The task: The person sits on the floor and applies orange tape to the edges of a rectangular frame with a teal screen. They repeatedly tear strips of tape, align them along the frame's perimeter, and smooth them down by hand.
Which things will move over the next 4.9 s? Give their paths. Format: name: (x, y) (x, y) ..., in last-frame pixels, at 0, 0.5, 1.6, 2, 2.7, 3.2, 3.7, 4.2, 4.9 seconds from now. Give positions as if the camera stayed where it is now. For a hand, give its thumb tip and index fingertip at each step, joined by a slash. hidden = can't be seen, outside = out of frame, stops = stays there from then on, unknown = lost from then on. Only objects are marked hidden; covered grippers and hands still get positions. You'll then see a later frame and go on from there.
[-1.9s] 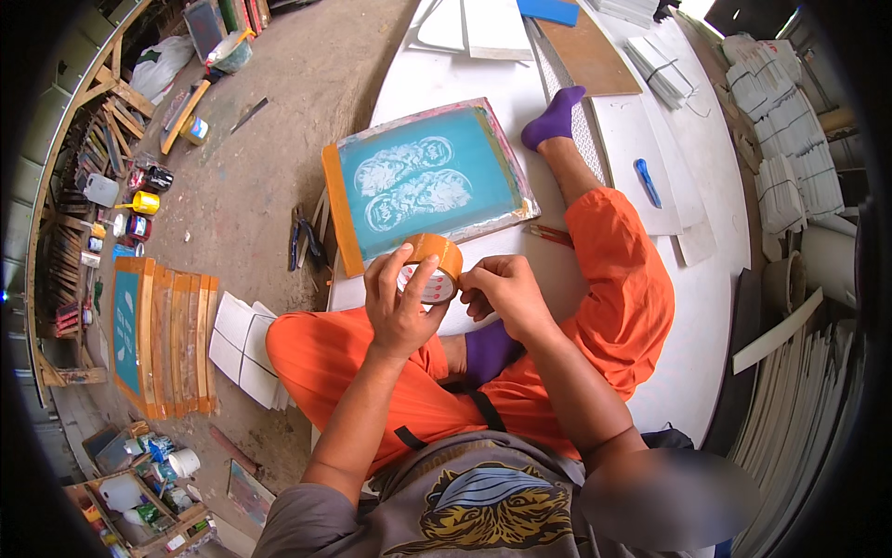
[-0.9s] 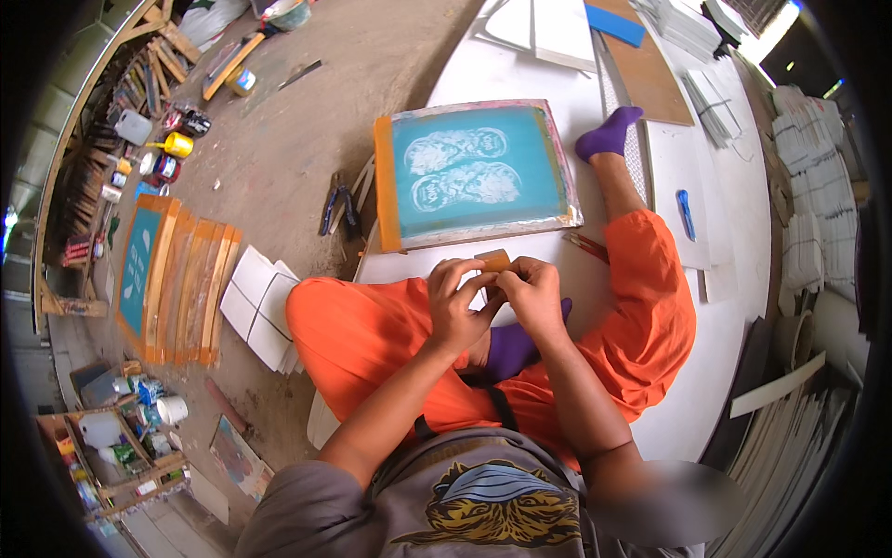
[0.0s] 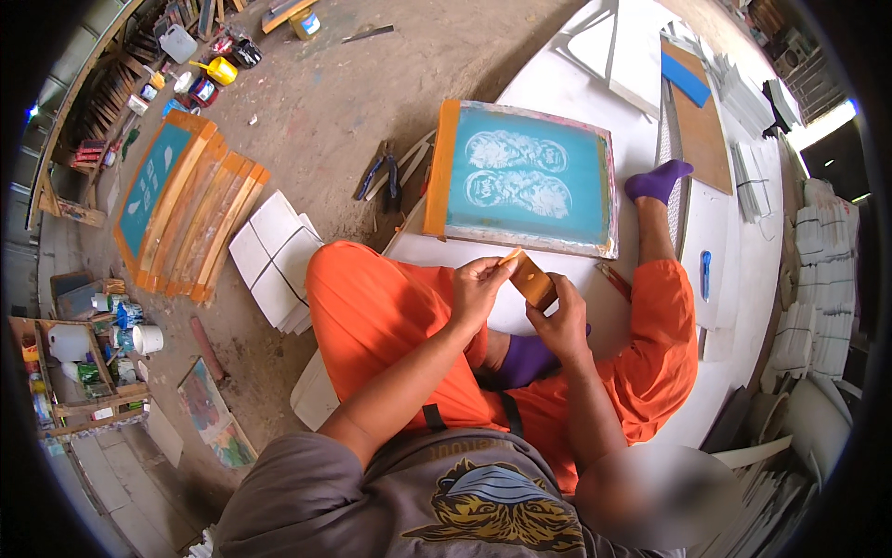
orange tape roll: (532, 283) (540, 277) (516, 265) (511, 260) (516, 262) (549, 259) (540, 261) (572, 269) (564, 288)
left hand: (512, 264)/(511, 262) (508, 261)/(509, 260) (502, 254)/(501, 262) (494, 251)/(495, 258) (489, 254)/(493, 254) (523, 249)/(524, 249) (506, 243)/(506, 246) (474, 242)/(472, 251) (463, 241)/(460, 243)
right hand: (530, 306)/(545, 277) (547, 298)/(550, 263) (527, 262)/(531, 260) (532, 262)/(536, 263) (682, 260)/(683, 265) (683, 243)/(692, 250) (542, 278)/(551, 245) (570, 281)/(573, 257) (567, 279)/(580, 264)

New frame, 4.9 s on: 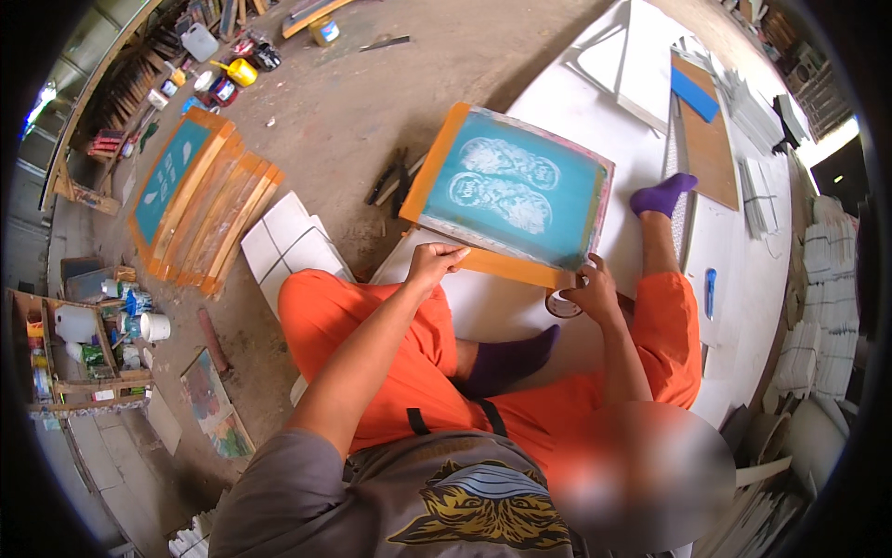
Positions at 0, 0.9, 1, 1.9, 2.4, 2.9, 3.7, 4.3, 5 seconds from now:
orange tape roll: (564, 299) (548, 247) (549, 249) (579, 266) (613, 277) (619, 289) (609, 289) stops
left hand: (466, 249)/(464, 251) (411, 196)/(411, 200) (410, 197)/(410, 203) (404, 202)/(406, 206) (397, 197)/(400, 200) (387, 201)/(390, 204) stops
right hand: (568, 290)/(581, 276) (536, 262)/(547, 232) (536, 266)/(548, 233) (566, 280)/(578, 254) (601, 293)/(612, 264) (602, 304)/(615, 275) (599, 299)/(605, 277) stops

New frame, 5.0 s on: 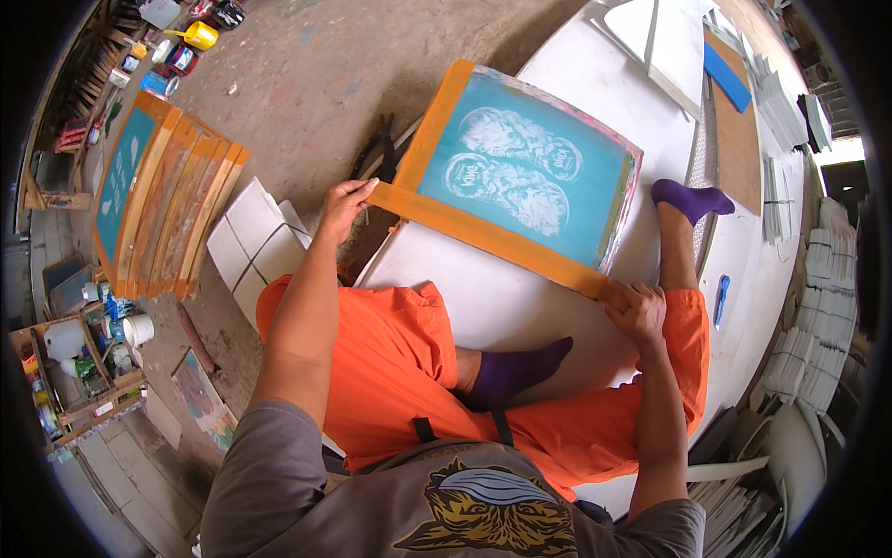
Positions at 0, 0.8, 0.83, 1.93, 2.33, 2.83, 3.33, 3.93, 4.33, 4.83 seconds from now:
orange tape roll: (617, 296) (616, 291) (615, 291) (660, 303) (660, 304) (649, 302) (640, 309) (674, 343) (712, 351) (715, 355)
left hand: (372, 182)/(376, 183) (380, 192)/(387, 191) (381, 193)/(388, 193) (398, 160)/(393, 164) (398, 161)/(391, 163) (399, 160)/(390, 161) (389, 157)/(393, 170) (554, 297)/(558, 259) (593, 334)/(603, 284) (593, 344)/(608, 300)
right hand: (608, 304)/(612, 280) (607, 303)/(611, 276) (607, 303)/(611, 276) (606, 303)/(608, 279) (605, 300)/(607, 280) (600, 299)/(611, 278) (600, 292)/(608, 279) (608, 295)/(622, 267) (616, 298)/(626, 278) (631, 293)/(639, 280)

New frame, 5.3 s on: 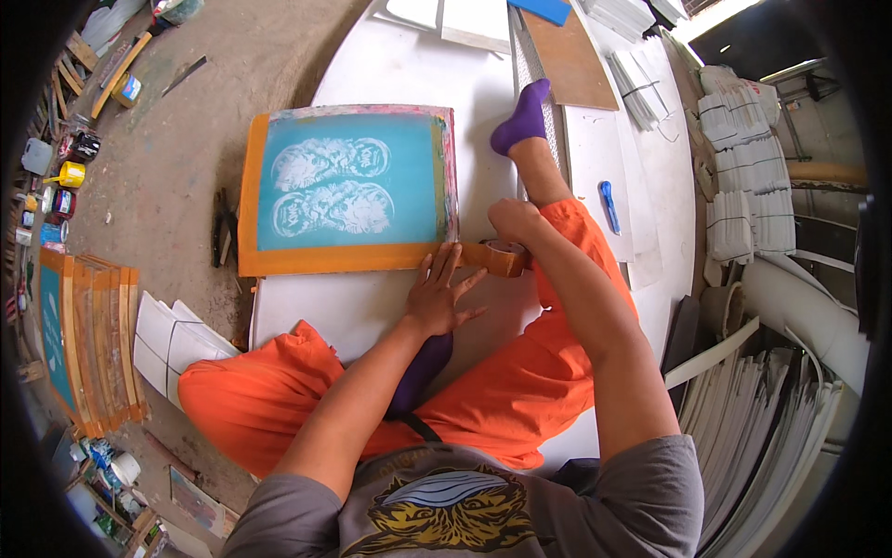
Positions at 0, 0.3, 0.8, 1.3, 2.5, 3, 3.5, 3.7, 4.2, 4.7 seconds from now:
orange tape roll: (505, 259) (505, 259) (505, 259) (505, 259) (529, 248) (526, 251) (520, 249) (517, 248) (521, 231) (510, 237)
red utility knife: hidden hidden hidden (515, 178) (479, 281) (476, 260) (477, 255) (475, 254) (472, 287) (482, 295)
right hand: (507, 232)/(504, 229) (528, 243)/(522, 240) (526, 250)/(519, 245) (516, 201)/(517, 182) (488, 309)/(490, 285) (478, 290)/(485, 258) (478, 286)/(483, 254) (476, 284)/(482, 255) (470, 308)/(483, 293) (462, 262)/(482, 256)

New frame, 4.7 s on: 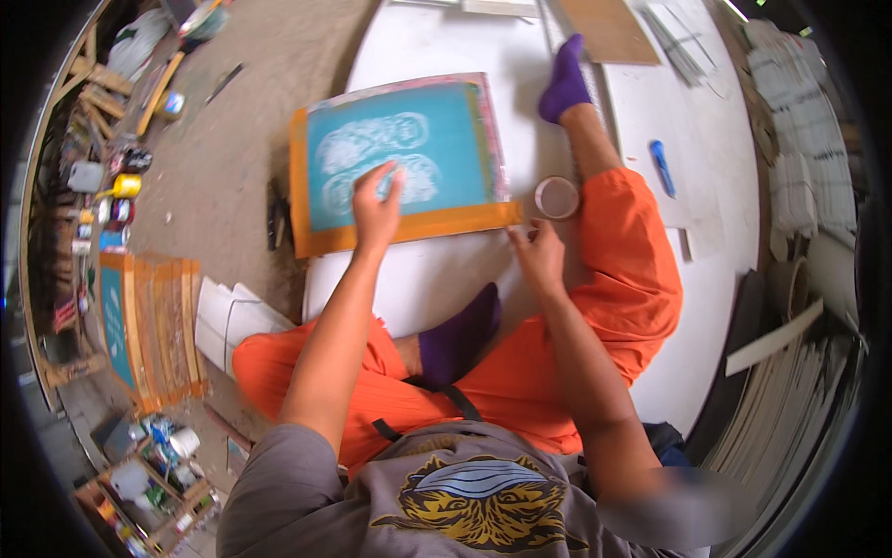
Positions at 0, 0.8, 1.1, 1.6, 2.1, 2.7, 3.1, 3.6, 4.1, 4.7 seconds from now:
left hand: (401, 176)/(391, 167) (312, 218)/(307, 215) (311, 218)/(305, 215) unknown
right hand: (511, 230)/(533, 223) (356, 267)/(340, 226) (397, 254)/(415, 206) (393, 254)/(410, 207) (513, 204)/(538, 191) (474, 231)/(501, 195) (485, 221)/(515, 194) (510, 206)/(532, 191) (506, 209)/(531, 189) (517, 198)/(540, 187)

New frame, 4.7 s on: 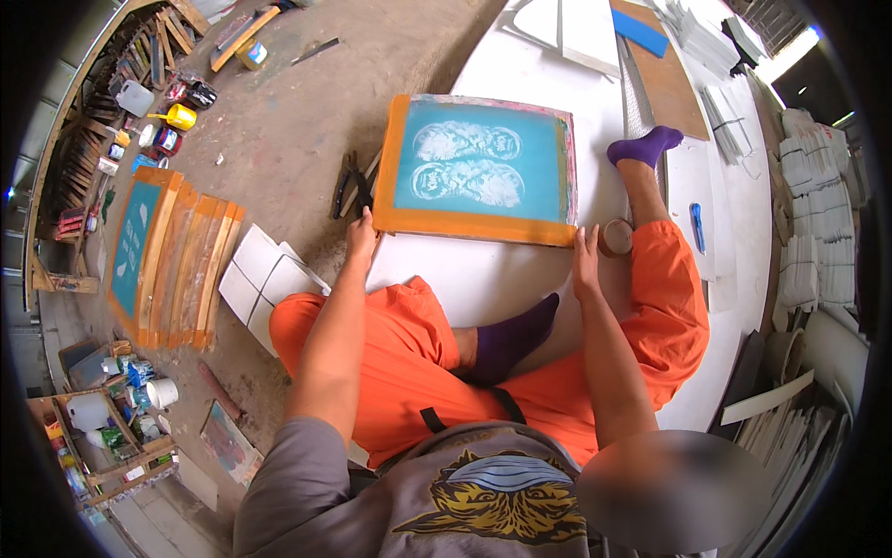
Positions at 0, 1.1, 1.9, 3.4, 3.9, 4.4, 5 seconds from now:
orange tape roll: (616, 239) (604, 227) (525, 241) (536, 268) (529, 291) (527, 286) (499, 298)
left hand: (369, 206)/(378, 217) (369, 199)/(366, 194) (530, 271)/(503, 197) (546, 279)/(520, 232) (533, 276)/(537, 265) (531, 265)/(529, 259) (482, 280)/(479, 282)
right hand: (581, 228)/(596, 225) (597, 246)/(600, 239) (544, 256)/(547, 232) (556, 266)/(558, 266) (545, 269)/(546, 262) (539, 271)/(552, 246) (497, 312)/(506, 296)

